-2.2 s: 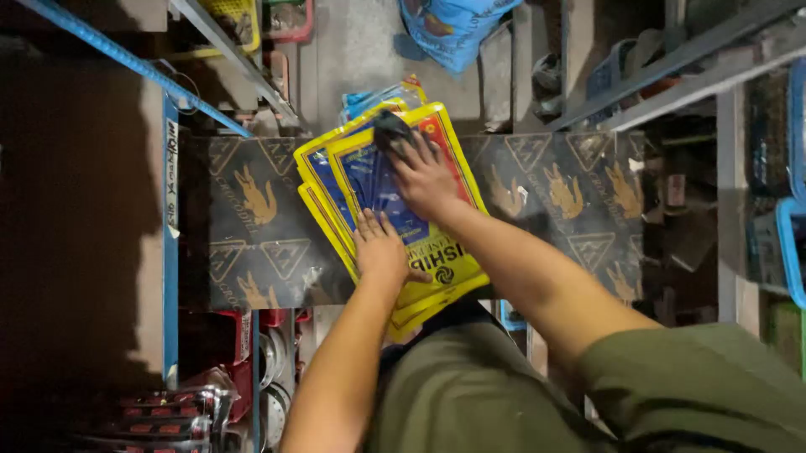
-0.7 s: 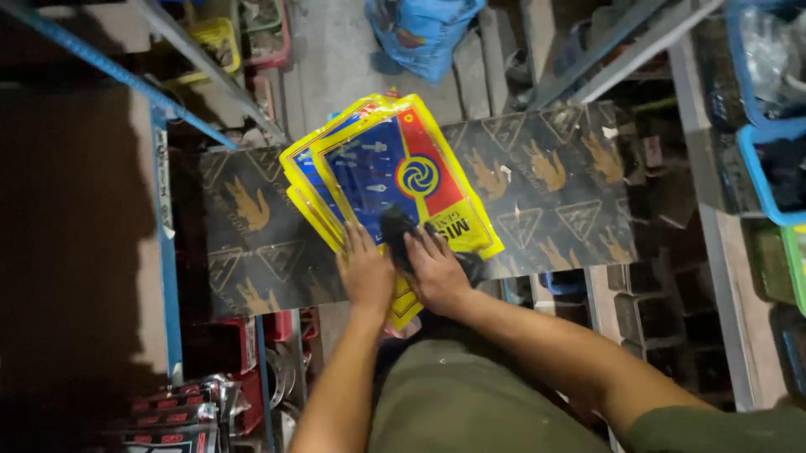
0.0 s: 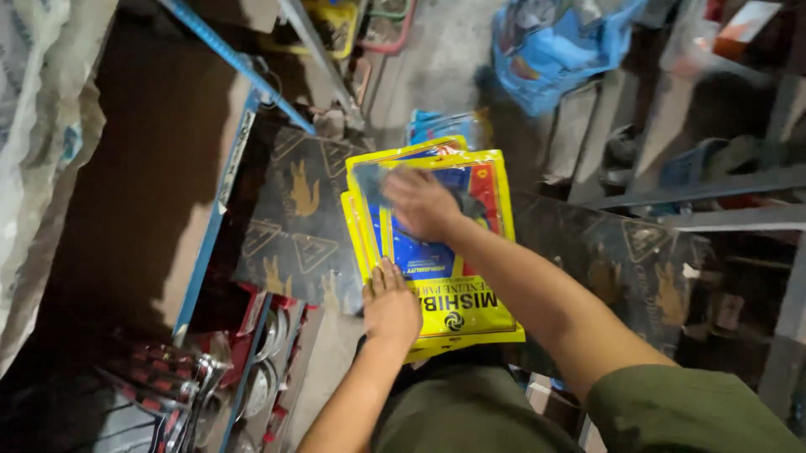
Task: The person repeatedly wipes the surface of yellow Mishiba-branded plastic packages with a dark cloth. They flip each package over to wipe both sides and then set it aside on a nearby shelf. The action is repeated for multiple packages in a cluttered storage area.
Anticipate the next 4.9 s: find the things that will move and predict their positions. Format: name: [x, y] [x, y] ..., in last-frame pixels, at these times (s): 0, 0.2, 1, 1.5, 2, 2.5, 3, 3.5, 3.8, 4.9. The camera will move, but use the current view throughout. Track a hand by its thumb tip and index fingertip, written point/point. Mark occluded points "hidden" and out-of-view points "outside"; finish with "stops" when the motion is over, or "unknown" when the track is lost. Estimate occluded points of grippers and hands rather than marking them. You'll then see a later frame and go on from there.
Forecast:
dark cloth: [390, 184] [360, 185] [427, 297] [447, 172] [356, 219] [412, 280] [423, 261] [483, 264] [462, 294] hidden
yellow Mishiba package: [450, 249] [440, 228] [444, 228] [421, 231] [433, 231] [434, 226] [437, 225] [371, 280] [292, 318] [126, 238]
left hand: [412, 295]/[393, 268] [427, 306]/[403, 276] [405, 295]/[392, 257] [412, 308]/[398, 271] [402, 314]/[380, 269] [375, 309]/[368, 274] [410, 276]/[372, 249] [346, 313]/[333, 307] [268, 385]/[262, 367] [172, 291]/[190, 282]
right hand: [398, 206]/[384, 189] [370, 209]/[362, 188] [403, 317]/[399, 302] [440, 208]/[442, 179] [380, 230]/[367, 221] [384, 323]/[372, 312] [426, 294]/[420, 267] [478, 286]/[497, 244] [403, 316]/[412, 301] [223, 142]/[236, 116]

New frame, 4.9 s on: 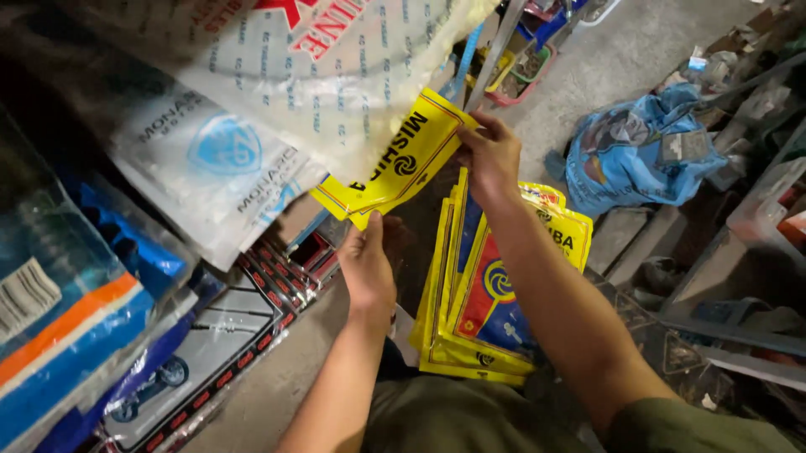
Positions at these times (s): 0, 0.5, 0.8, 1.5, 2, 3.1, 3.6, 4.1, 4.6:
dark cloth: hidden hidden hidden [587, 308] [543, 177] [512, 276] [496, 192] [514, 251] [522, 293]
yellow Mishiba package: [378, 157] [397, 165] [395, 120] stops
yellow Mishiba package: [519, 279] [519, 279] [528, 270] [518, 273] [528, 266] [513, 268] [516, 272] [520, 277] [508, 266]
left hand: [372, 216]/[387, 217] [397, 232]/[396, 225] [509, 305]/[498, 277] [510, 321]/[505, 289] [514, 325]/[498, 275] [476, 279]/[452, 263] [475, 283]/[460, 249] [491, 280]/[486, 241] [486, 265]/[470, 263]
right hand: [460, 126]/[472, 113] [470, 145]/[471, 142] [543, 274]/[562, 259] [603, 290]/[622, 266] [512, 196]/[523, 169] [489, 316]/[496, 286] [488, 216]/[494, 193] [497, 286]/[505, 262] [495, 319]/[507, 313]

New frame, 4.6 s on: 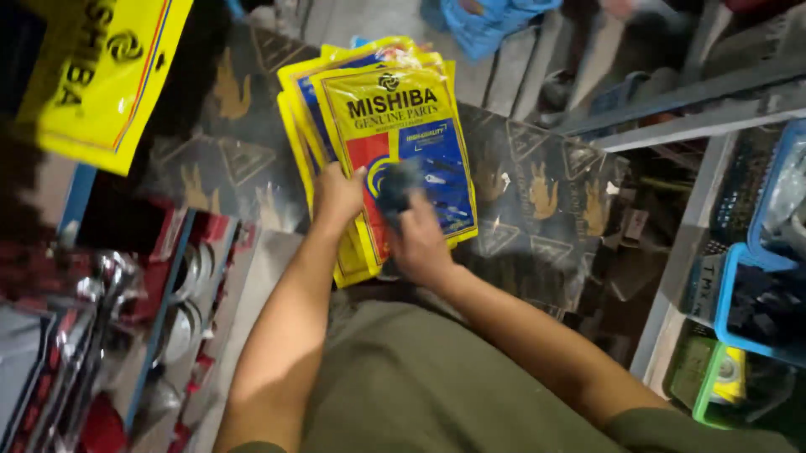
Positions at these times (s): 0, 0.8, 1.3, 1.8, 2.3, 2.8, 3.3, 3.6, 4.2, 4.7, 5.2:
dark cloth: [398, 189] [345, 90] [367, 69] [373, 212] [298, 76] [426, 81] [350, 219] [423, 179] [417, 197] [335, 63] [373, 72]
yellow Mishiba package: [393, 164] [388, 174] [385, 178] [382, 174] [381, 171] [377, 175] [380, 178] [381, 185] [389, 185] [368, 175] [376, 185]
left hand: [362, 173]/[348, 178] [357, 199]/[348, 215] [357, 207]/[350, 201] [329, 197]/[334, 205] [334, 187]/[341, 207] [330, 197]/[333, 208] [323, 198]/[328, 211] [377, 198]/[379, 208] [398, 222]/[390, 173] [394, 200]/[345, 158] [377, 195]/[342, 164]
right hand: [383, 228]/[395, 216] [360, 121]/[346, 100] [371, 99]/[363, 82] [376, 262]/[372, 241] [308, 121]/[298, 96] [415, 121]/[418, 95] [363, 255]/[353, 241] [425, 216]/[423, 190] [411, 246]/[403, 243] [332, 109]/[329, 77] [370, 123]/[369, 88]

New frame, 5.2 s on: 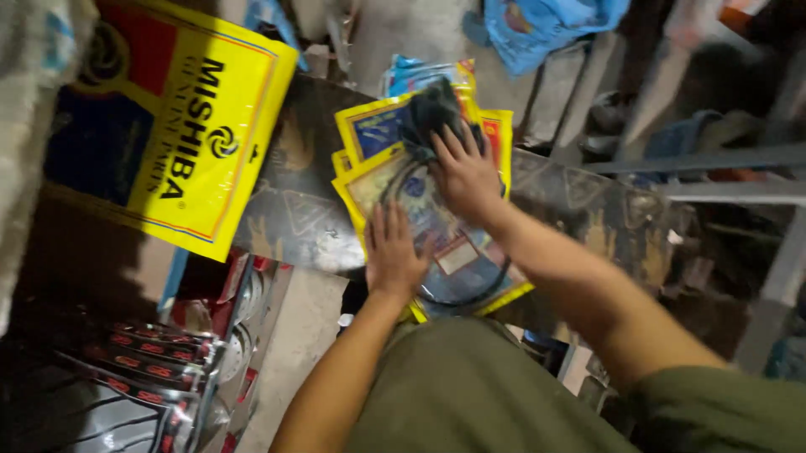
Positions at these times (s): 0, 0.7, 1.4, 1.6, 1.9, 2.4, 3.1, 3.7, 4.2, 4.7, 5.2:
dark cloth: [436, 118] [406, 156] [488, 200] [461, 134] [428, 121] [503, 231] [488, 244] [474, 251] [573, 272] [476, 240] [412, 122]
yellow Mishiba package: [435, 229] [469, 231] [452, 220] [463, 224] [464, 216] [448, 216] [445, 226] [446, 220] [518, 251] [457, 205] [464, 202]
left hand: [435, 239]/[401, 207] [402, 233]/[383, 206] [426, 247]/[416, 225] [431, 244]/[413, 212] [425, 250]/[389, 238] [422, 254]/[389, 243] [398, 259]/[393, 262] [387, 249]/[392, 255] [477, 303]/[473, 296] [439, 274]/[424, 235] [456, 276]/[416, 230]
right hand: [430, 167]/[431, 134] [400, 200]/[399, 171] [474, 237]/[482, 209] [442, 172]/[451, 145] [419, 177]/[419, 138] [483, 270]/[494, 243] [471, 289]/[476, 262] [455, 294]/[462, 265] [564, 306]/[573, 272] [449, 291]/[449, 268] [398, 153]/[395, 123]

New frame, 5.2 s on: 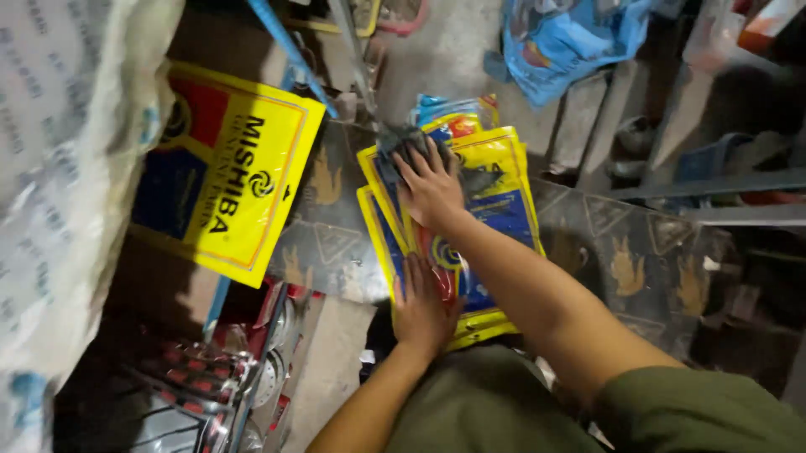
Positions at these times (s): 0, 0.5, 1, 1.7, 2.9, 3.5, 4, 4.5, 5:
dark cloth: [409, 154] [491, 152] [474, 292] [414, 218] [475, 304] [465, 291] [460, 282] [497, 170] [495, 243]
yellow Mishiba package: [469, 226] [460, 231] [470, 232] [458, 217] [456, 228] [443, 256] [448, 251] [441, 248] [425, 250]
left hand: [467, 302]/[423, 258] [465, 291]/[422, 256] [440, 273]/[421, 256] [428, 287]/[414, 262] [422, 264]/[392, 254] [404, 301]/[380, 293] [398, 291]/[401, 266] [377, 256]/[371, 243] [449, 228]/[437, 190]
right hand: [399, 184]/[393, 156] [479, 180]/[483, 156] [435, 334]/[434, 323] [405, 251]/[399, 235] [438, 334]/[431, 317] [455, 340]/[450, 322] [452, 330]/[447, 319] [484, 205]/[495, 174] [497, 267]/[501, 247]

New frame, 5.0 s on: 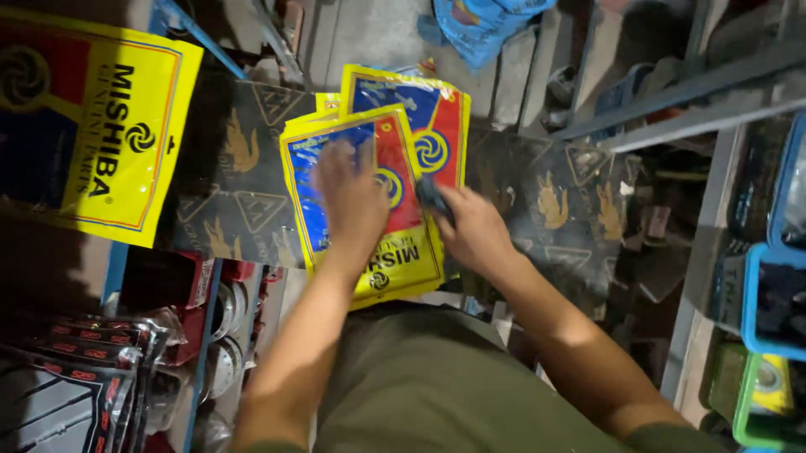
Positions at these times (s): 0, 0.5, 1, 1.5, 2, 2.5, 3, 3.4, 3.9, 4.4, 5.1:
dark cloth: [433, 198] [396, 107] [400, 158] [450, 212] [427, 219] [399, 228] [399, 228] [399, 228] [399, 228] [419, 257] [402, 135]
yellow Mishiba package: [363, 204] [380, 205] [366, 215] [330, 201] [316, 246] [187, 134] [159, 147] [164, 131] [127, 122] stops
yellow Mishiba package: [418, 132] [418, 132] [418, 132] [418, 132] [418, 132] [418, 132] [418, 132] [418, 132] [395, 178] [415, 184] [389, 213]
left hand: [387, 183]/[370, 141] [354, 248]/[317, 239] [311, 241]/[310, 247] [289, 272]/[271, 248] [275, 331]/[244, 312] [213, 255]/[206, 247] [135, 227]/[135, 225] [122, 208]/[138, 213] [309, 252]/[298, 250] [360, 233]/[324, 219] [362, 287]/[354, 287]
right hand: [431, 216]/[435, 198] [367, 139]/[369, 104] [384, 191]/[374, 166] [443, 249]/[444, 226] [407, 273]/[419, 272] [277, 93]/[274, 80] [205, 89]/[203, 64] [191, 48]/[201, 37] [339, 165]/[354, 138] [423, 269]/[420, 233] [397, 146]/[397, 125]

